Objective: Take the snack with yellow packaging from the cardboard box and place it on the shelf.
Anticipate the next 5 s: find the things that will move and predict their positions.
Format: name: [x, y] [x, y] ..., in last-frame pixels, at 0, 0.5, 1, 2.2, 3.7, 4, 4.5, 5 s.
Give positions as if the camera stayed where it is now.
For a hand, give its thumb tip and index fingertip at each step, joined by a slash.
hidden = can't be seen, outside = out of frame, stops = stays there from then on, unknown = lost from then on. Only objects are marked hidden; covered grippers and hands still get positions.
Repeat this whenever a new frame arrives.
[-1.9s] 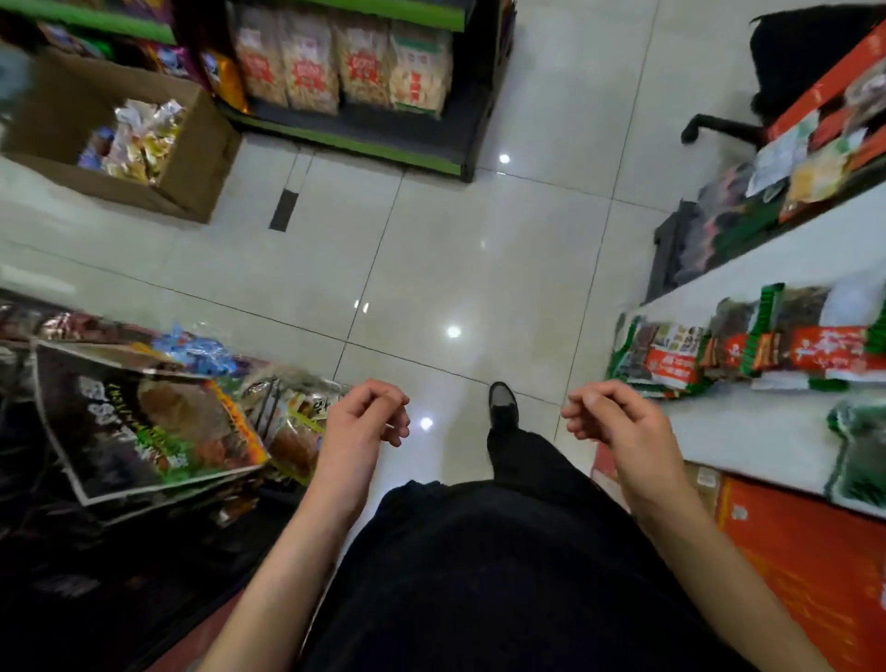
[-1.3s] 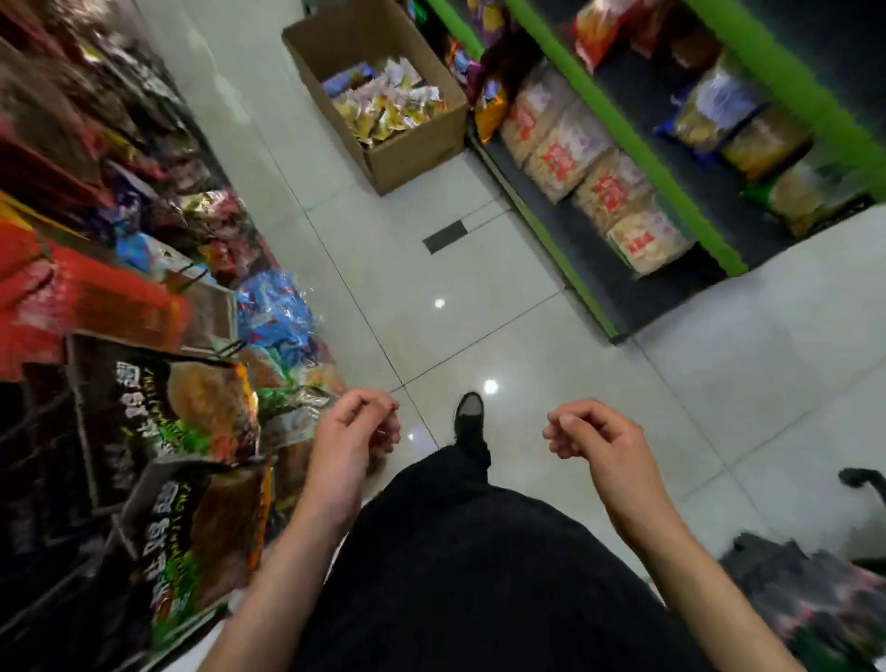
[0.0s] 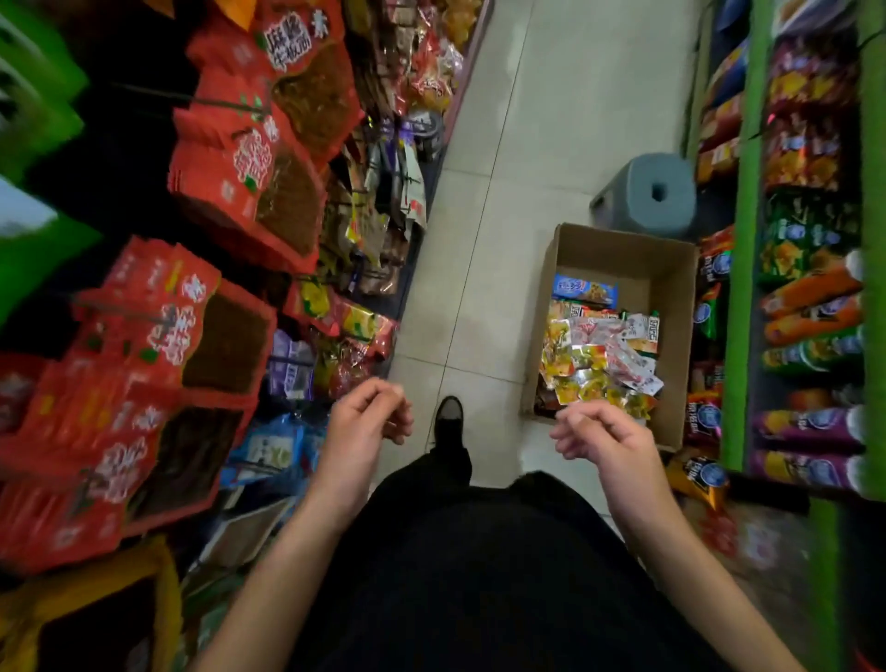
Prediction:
yellow snack packet: hidden hidden hidden hidden [567, 319] [569, 306] [616, 247] [764, 53]
yellow snack packet: hidden hidden hidden hidden [587, 326] [591, 306] [651, 239] [824, 34]
yellow snack packet: hidden hidden hidden hidden [580, 360] [591, 348] [646, 291] [819, 90]
left hand: [399, 389]/[408, 408] [446, 97]/[450, 111] outside [712, 130]/[717, 119] [602, 351]/[594, 351] [599, 325]/[599, 328] [663, 232]/[661, 252] [779, 27]/[790, 50]
right hand: [571, 416]/[556, 420] [588, 160]/[576, 152] outside [661, 137]/[670, 127] [578, 336]/[575, 346] [583, 328]/[585, 333] [635, 267]/[635, 272] [803, 70]/[799, 84]

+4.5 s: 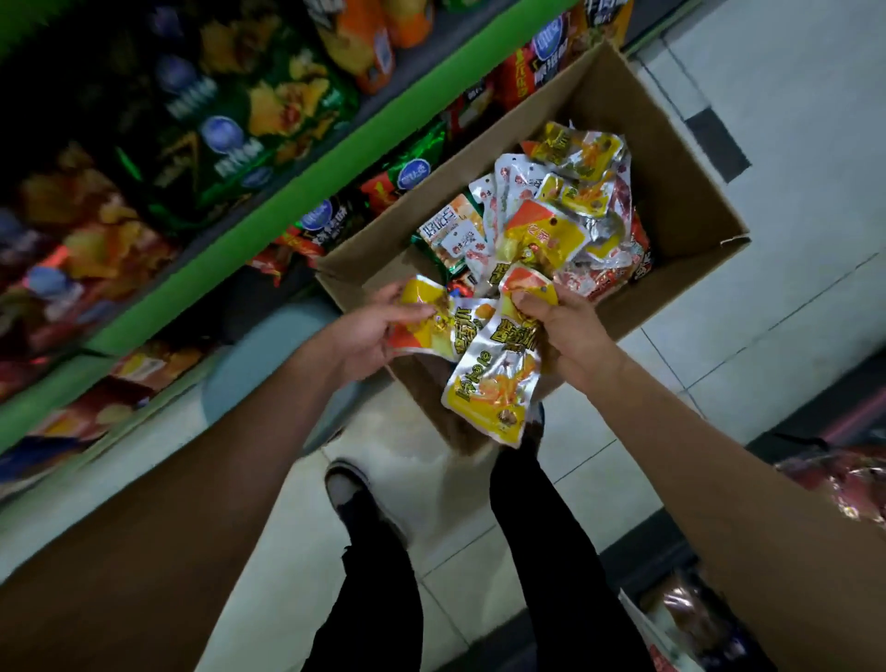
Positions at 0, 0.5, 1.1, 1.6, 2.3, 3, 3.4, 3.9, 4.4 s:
yellow snack packet: [501, 358] outside hidden hidden hidden hidden hidden hidden hidden

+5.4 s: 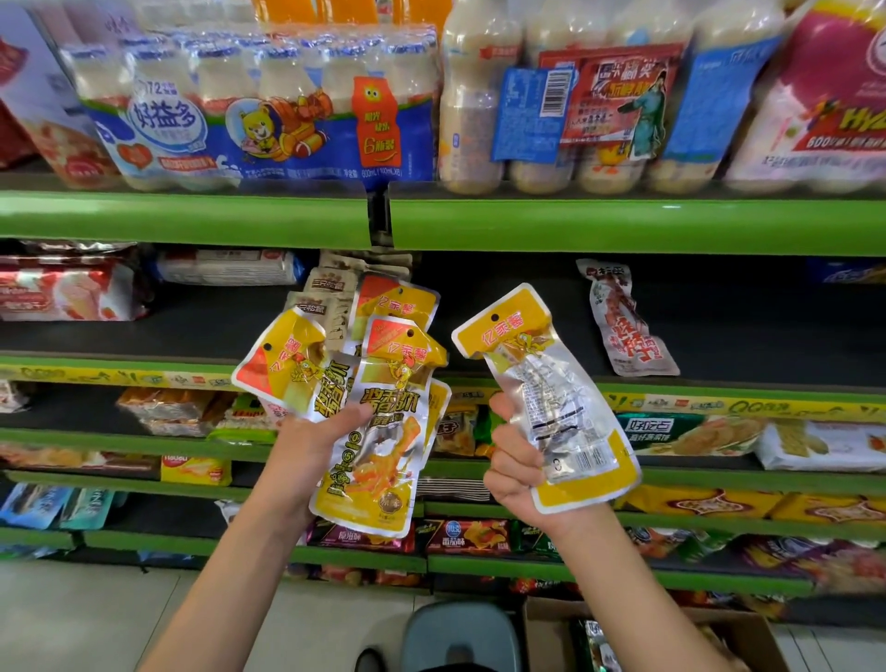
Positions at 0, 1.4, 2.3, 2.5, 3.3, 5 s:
yellow snack packet: [381, 428] [293, 383] [416, 462] [475, 520] [586, 516] hidden
yellow snack packet: [307, 376] [244, 351] [351, 397] [400, 440] [389, 449] [384, 457]
yellow snack packet: [393, 302] [322, 277] [447, 339] [480, 374] [456, 441] [459, 447]
yellow snack packet: [550, 402] [429, 325] [428, 305] stops
left hand: [374, 405]/[366, 378] [309, 374]/[307, 351] [380, 398]/[394, 400] [436, 468]/[431, 435] [422, 449]/[411, 412] [420, 454]/[412, 418]
right hand: [495, 399]/[485, 417] [434, 315]/[452, 299] [414, 463]/[429, 419] [447, 482]/[453, 464] [541, 437]/[534, 428] unknown

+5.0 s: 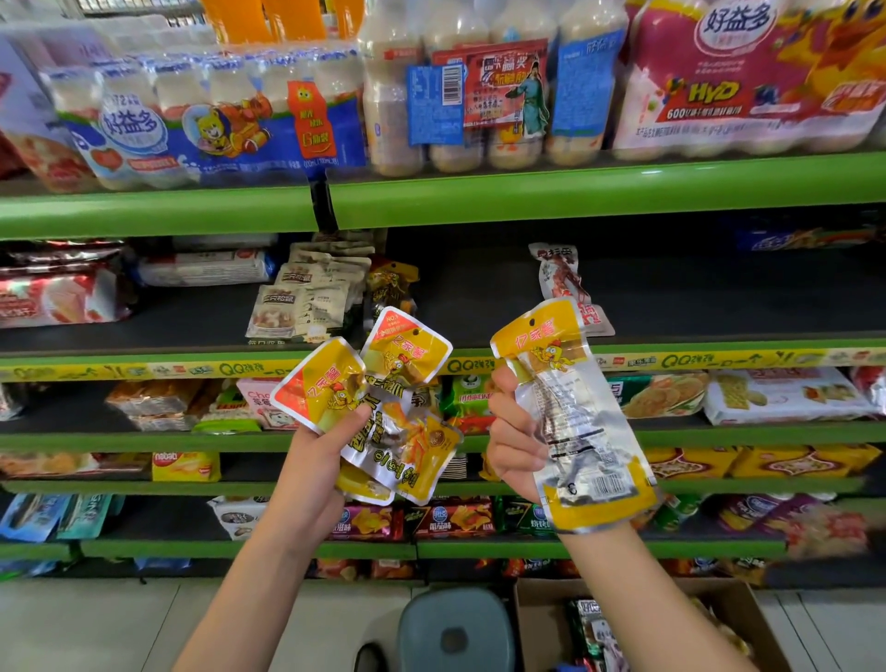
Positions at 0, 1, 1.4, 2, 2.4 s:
yellow snack packet: hidden [446, 300] [431, 305] [419, 284] [419, 284]
yellow snack packet: [341, 413] [278, 363] [269, 348] [342, 355] [381, 400]
yellow snack packet: [408, 402] [340, 351] [331, 341] [401, 362] [477, 372]
left hand: [371, 407]/[367, 380] [302, 357]/[304, 339] [299, 345]/[303, 327] [350, 345]/[372, 342] [365, 359]/[381, 362]

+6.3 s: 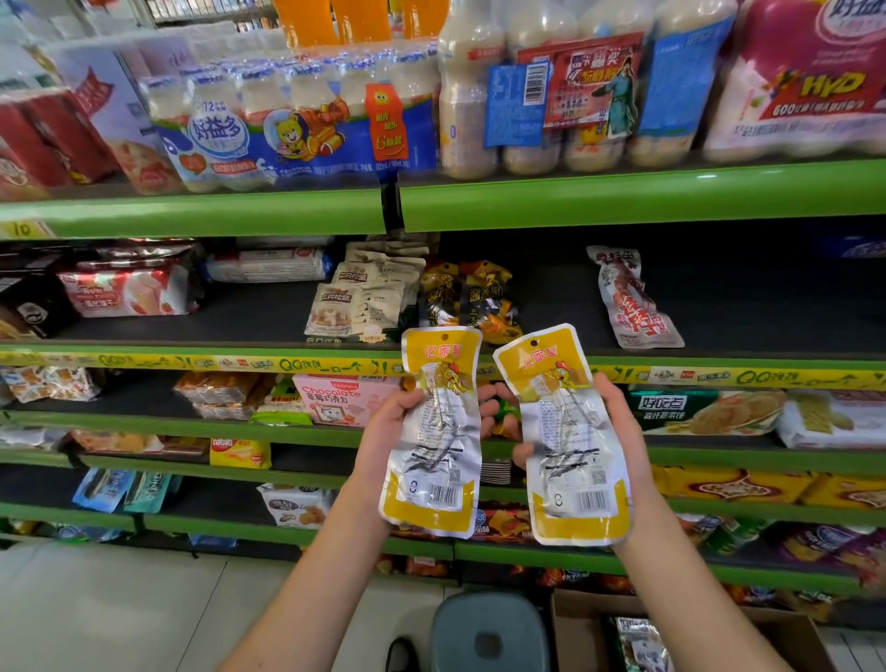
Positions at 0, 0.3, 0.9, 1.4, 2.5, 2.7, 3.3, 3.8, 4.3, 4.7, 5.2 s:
yellow snack packet: hidden [422, 410] [488, 310] [523, 314] [524, 299] stops
yellow snack packet: hidden [576, 413] [560, 308] [582, 291] stops
bunch of yellow snack packets: hidden hidden hidden hidden hidden outside outside outside outside outside [590, 630]
yellow snack packet: hidden hidden hidden hidden hidden [771, 663] [771, 663] outside outside outside [642, 599]

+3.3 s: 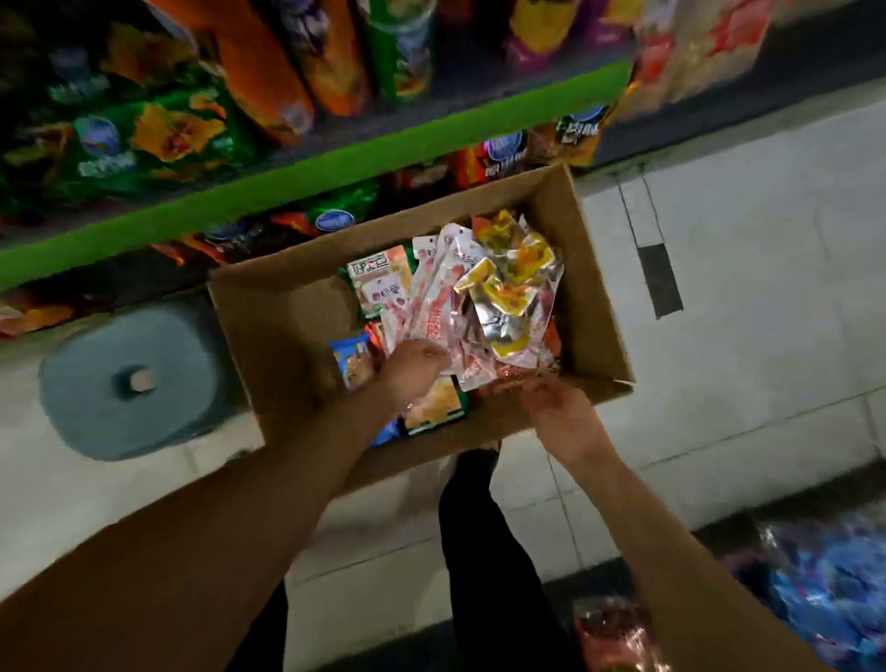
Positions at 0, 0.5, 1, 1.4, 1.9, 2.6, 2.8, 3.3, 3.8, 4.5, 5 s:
bunch of yellow snack packets: [501, 302] [505, 306] [477, 344] [316, 389] hidden hidden hidden hidden hidden hidden hidden
yellow snack packet: [515, 247] [524, 253] [515, 309] [390, 366] hidden hidden hidden hidden hidden hidden hidden
left hand: [443, 363]/[443, 366] [511, 286]/[485, 302] [470, 329]/[473, 319] [323, 389]/[325, 347] unknown
right hand: [526, 393]/[509, 395] [528, 279]/[537, 287] [514, 332]/[517, 324] [419, 420]/[439, 365] unknown

